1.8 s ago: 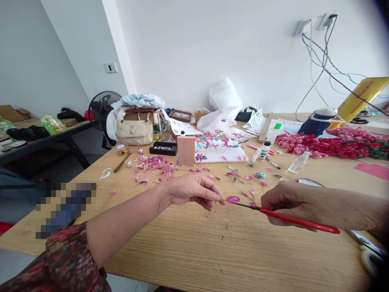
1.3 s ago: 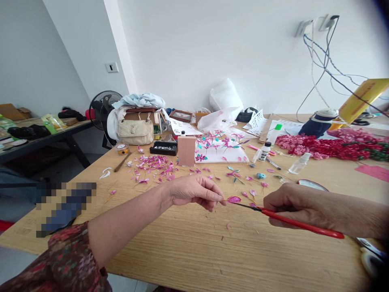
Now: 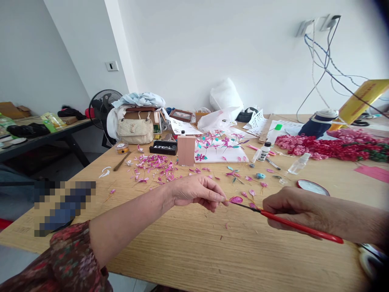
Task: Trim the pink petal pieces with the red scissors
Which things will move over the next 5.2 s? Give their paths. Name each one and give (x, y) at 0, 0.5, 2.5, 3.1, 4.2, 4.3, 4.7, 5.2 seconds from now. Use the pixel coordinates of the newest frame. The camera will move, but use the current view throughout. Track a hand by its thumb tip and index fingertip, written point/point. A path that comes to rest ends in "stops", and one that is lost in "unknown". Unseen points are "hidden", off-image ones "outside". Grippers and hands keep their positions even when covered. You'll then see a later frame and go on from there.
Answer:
red-handled scissors: (287, 222) (287, 223) hidden (255, 172) (247, 220) (247, 221) (248, 219) (246, 218)
pink petal on a gold wire stem: (236, 200) (237, 199) (231, 185) (237, 189) (220, 183) stops
left hand: (228, 201)/(226, 203) (228, 202)/(226, 204) (227, 192)/(225, 195) (233, 198)/(234, 200) (218, 181)/(215, 181) (218, 181)/(215, 181) (217, 179)/(214, 181) (217, 181)/(212, 183)

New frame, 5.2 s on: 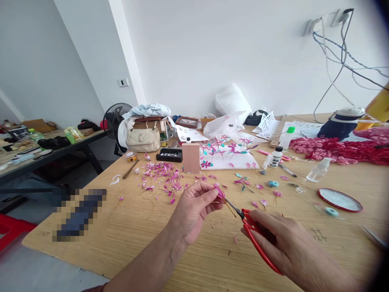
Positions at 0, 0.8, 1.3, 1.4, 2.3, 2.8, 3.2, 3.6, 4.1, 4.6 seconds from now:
red-handled scissors: (253, 232) (257, 235) (258, 236) (258, 236) (259, 238) (258, 238) (260, 239) (259, 240) (261, 244) (262, 244)
right hand: (248, 224)/(254, 238) (250, 225)/(256, 241) (250, 228)/(257, 244) (250, 228)/(257, 244) (251, 230)/(258, 247) (252, 226)/(258, 247) (249, 227)/(255, 247) (249, 228)/(256, 249) (249, 229)/(256, 252) (249, 230)/(258, 253)

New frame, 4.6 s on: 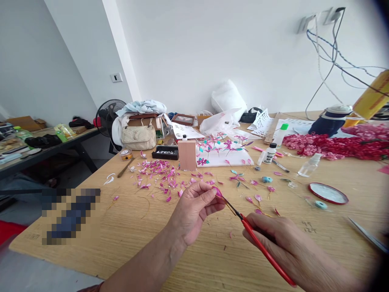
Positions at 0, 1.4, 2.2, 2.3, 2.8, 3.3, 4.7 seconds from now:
red-handled scissors: (256, 238) (259, 241) (258, 240) (258, 240) (260, 238) (250, 203) (258, 187)
pink petal on a gold wire stem: (218, 192) (218, 192) (219, 195) (219, 194) (217, 193) (225, 196) (197, 216)
left hand: (217, 190)/(213, 193) (218, 190)/(214, 193) (216, 192)/(213, 195) (216, 192)/(214, 195) (216, 191)/(212, 194) (223, 191)/(222, 197) (202, 213)/(200, 217)
right hand: (244, 226)/(252, 248) (243, 226)/(252, 250) (246, 227)/(253, 246) (246, 227)/(254, 246) (248, 225)/(261, 247) (231, 207)/(238, 204) (247, 187)/(249, 190)

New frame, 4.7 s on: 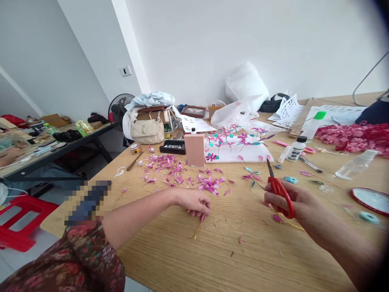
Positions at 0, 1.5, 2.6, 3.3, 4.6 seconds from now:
red-handled scissors: (278, 190) (337, 187) (332, 186) (317, 183) (248, 196)
pink petal on a gold wire stem: hidden hidden hidden (262, 166) (227, 194)
left hand: (209, 213)/(206, 218) (252, 163)/(250, 163) unknown
right hand: (263, 189)/(266, 193) (309, 180)/(309, 181) (307, 180)/(309, 182) (287, 182)/(287, 179) (224, 196)/(233, 192)

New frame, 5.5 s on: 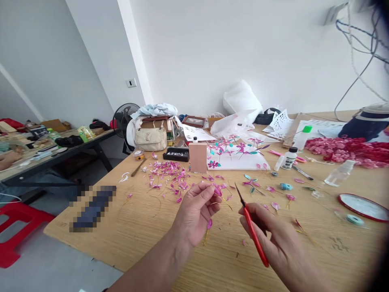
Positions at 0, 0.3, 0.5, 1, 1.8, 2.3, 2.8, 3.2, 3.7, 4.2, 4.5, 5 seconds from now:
red-handled scissors: (251, 225) (272, 232) (278, 239) (258, 248) (257, 247) (258, 245) (258, 246) (259, 248) (259, 246) (265, 246) stops
pink petal on a gold wire stem: (218, 191) (213, 191) (219, 192) (222, 197) (223, 200) (225, 201) (225, 201) (227, 203) (225, 203) (227, 207) stops
left hand: (215, 188)/(212, 190) (208, 187)/(208, 189) (213, 190)/(214, 192) (216, 194)/(216, 196) (219, 197)/(217, 197) (222, 200)/(218, 197) (222, 201)/(218, 197) (223, 202)/(220, 200) (221, 201)/(218, 199) (221, 203)/(220, 202) (223, 205)/(220, 203) (224, 206)/(221, 206)
right hand: (241, 215)/(245, 229) (261, 223)/(262, 235) (262, 228)/(269, 255) (245, 235)/(256, 260) (246, 236)/(256, 259) (248, 235)/(256, 257) (248, 236)/(255, 258) (249, 236)/(259, 259) (250, 238)/(263, 260) (253, 234)/(263, 255) (251, 237)/(261, 256) (251, 238)/(259, 254)

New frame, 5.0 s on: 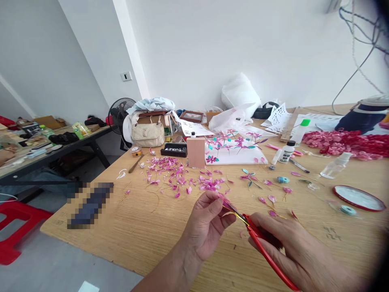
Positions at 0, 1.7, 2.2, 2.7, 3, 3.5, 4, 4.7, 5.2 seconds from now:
red-handled scissors: (260, 238) (280, 238) (265, 238) (265, 239) (265, 240) (269, 243) (270, 245) (274, 249) (275, 249)
pink petal on a gold wire stem: (226, 201) (225, 202) (224, 202) (224, 202) (224, 202) (225, 202) (229, 206) (233, 213) (233, 212)
left hand: (223, 201)/(220, 200) (222, 201)/(219, 202) (224, 204)/(219, 203) (224, 205)/(219, 204) (225, 206)/(221, 204) (225, 207)/(221, 206) (230, 210)/(227, 209) (235, 216)/(230, 215) (234, 215)/(230, 216)
right hand: (248, 231)/(256, 246) (265, 234)/(268, 240) (252, 232)/(260, 244) (251, 234)/(263, 250) (252, 235)/(265, 252) (256, 238)/(266, 251) (257, 238)/(264, 250) (260, 243)/(263, 250) (260, 244)/(265, 252)

